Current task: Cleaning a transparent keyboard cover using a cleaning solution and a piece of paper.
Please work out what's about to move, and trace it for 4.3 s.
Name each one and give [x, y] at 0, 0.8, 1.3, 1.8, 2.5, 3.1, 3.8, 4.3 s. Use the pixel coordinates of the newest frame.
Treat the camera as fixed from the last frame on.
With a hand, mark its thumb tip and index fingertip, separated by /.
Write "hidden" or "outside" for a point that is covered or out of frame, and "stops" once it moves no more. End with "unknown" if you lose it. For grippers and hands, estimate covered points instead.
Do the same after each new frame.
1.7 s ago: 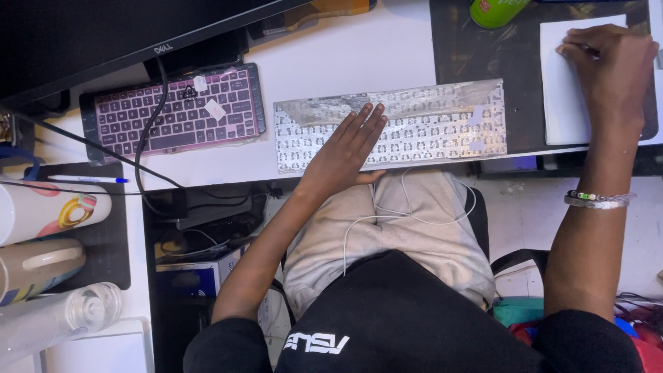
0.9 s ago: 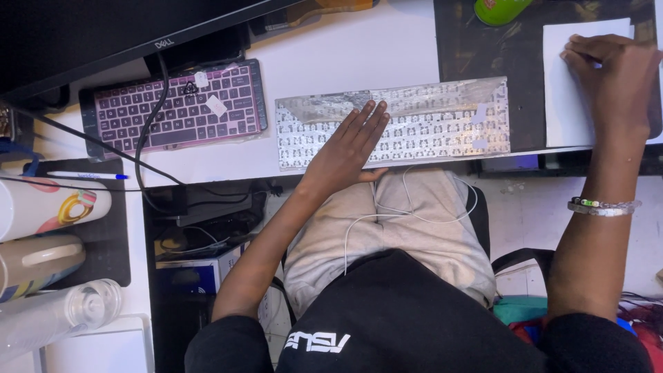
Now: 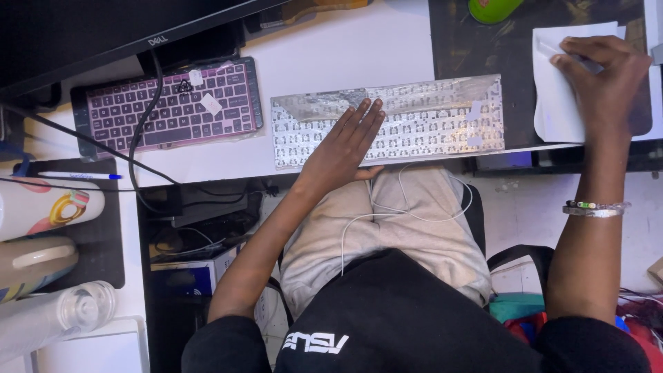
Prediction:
small white sticker piece: hidden [568, 47] [568, 33] [436, 111] stops
right hand: [554, 57]/[564, 40] [565, 47]/[570, 40] [570, 29]/[573, 32] [437, 107]/[437, 106] [439, 108]/[436, 108] [452, 117]/[437, 120] [518, 69]/[514, 64] [644, 58]/[631, 54]

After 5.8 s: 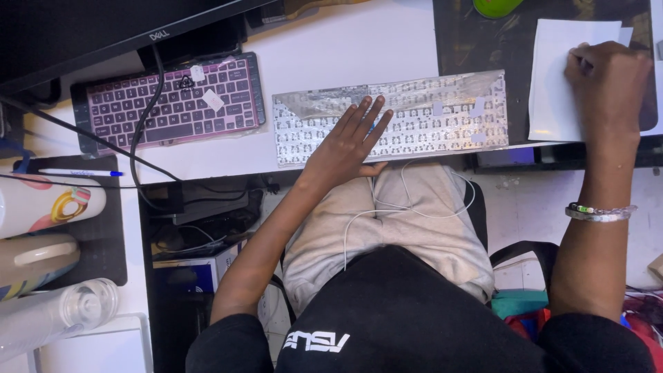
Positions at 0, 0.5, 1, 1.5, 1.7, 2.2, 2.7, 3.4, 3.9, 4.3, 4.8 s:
right hand: [583, 57]/[588, 78] [570, 66]/[570, 59] [565, 71]/[568, 62] [573, 67]/[571, 67] [567, 72]/[568, 64] [576, 68]/[573, 80] [569, 69]/[569, 70] [575, 65]/[571, 63] [582, 59]/[581, 56] [572, 62]/[575, 61] [591, 55]/[593, 55]

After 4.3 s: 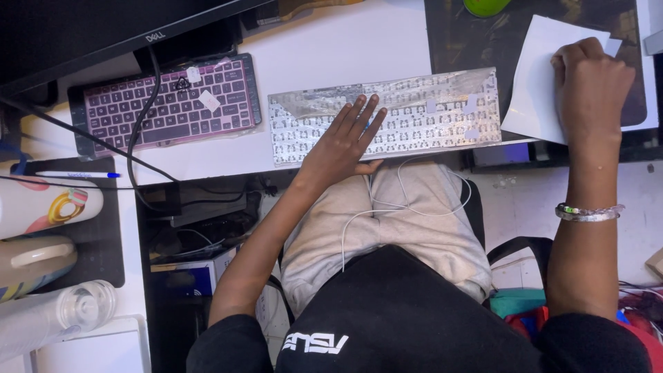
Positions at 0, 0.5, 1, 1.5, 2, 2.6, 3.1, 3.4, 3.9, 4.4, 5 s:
silver keyboard panel in clear wrap: [385, 116] [385, 116] [385, 116] [385, 116] [385, 116] [385, 116] [384, 116] [384, 117] [387, 116] [402, 110] [411, 106]
small white sticker piece: hidden hidden [479, 66] [380, 104] [378, 106] [377, 109] [374, 104] [377, 108] [381, 108] hidden hidden
left hand: [386, 163]/[385, 111] [387, 163]/[384, 109] [386, 166]/[376, 106] [383, 163]/[374, 109] [382, 162]/[372, 109] [383, 161]/[372, 109] [383, 161]/[373, 109] [384, 160]/[373, 109] [394, 164]/[378, 108] [342, 127]/[345, 101] [321, 130]/[330, 117]
right hand: [563, 57]/[565, 56] [581, 50]/[583, 50] [492, 58]/[496, 63] [386, 103]/[391, 102] [384, 108]/[382, 105] [399, 118]/[381, 125] [395, 111]/[374, 111] [393, 116]/[377, 122] [399, 116]/[386, 122] [419, 107]/[406, 117] [421, 107]/[413, 114]

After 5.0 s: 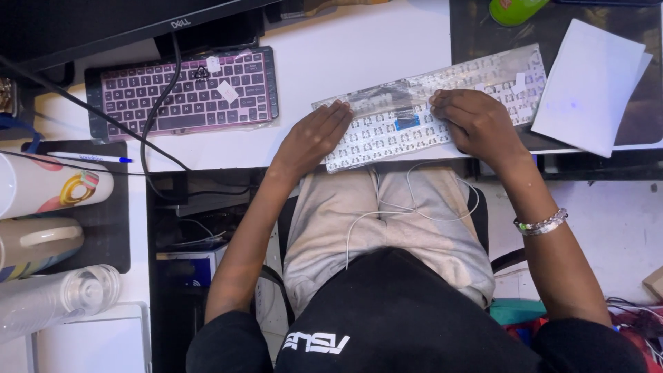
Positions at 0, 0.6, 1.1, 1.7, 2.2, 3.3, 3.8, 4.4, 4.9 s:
white sticker paper sheets: [589, 88] [589, 88] [588, 91] [582, 93] [577, 96] [561, 91] [565, 87] [567, 78] [600, 55]
left hand: [340, 127]/[351, 116] [359, 182]/[354, 124] stops
right hand: [443, 111]/[434, 117] [456, 110]/[437, 114] [618, 61]/[621, 44] [613, 64]/[615, 50] [611, 70]/[608, 62] [592, 79]/[606, 74] [601, 77]/[620, 56] [612, 69]/[632, 60] [651, 72]/[625, 63]

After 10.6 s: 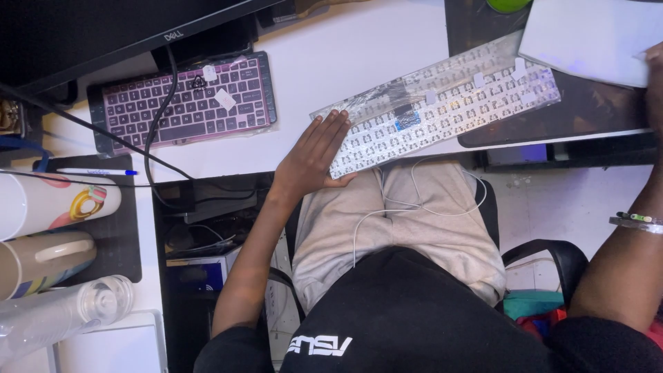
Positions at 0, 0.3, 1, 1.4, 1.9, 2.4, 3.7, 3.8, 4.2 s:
small white sticker piece: hidden hidden [585, 37] [397, 100] [391, 111] stops
left hand: [362, 177]/[351, 123] [362, 176]/[353, 122] [362, 175]/[359, 119] [361, 176]/[359, 126] [358, 175]/[363, 130] stops

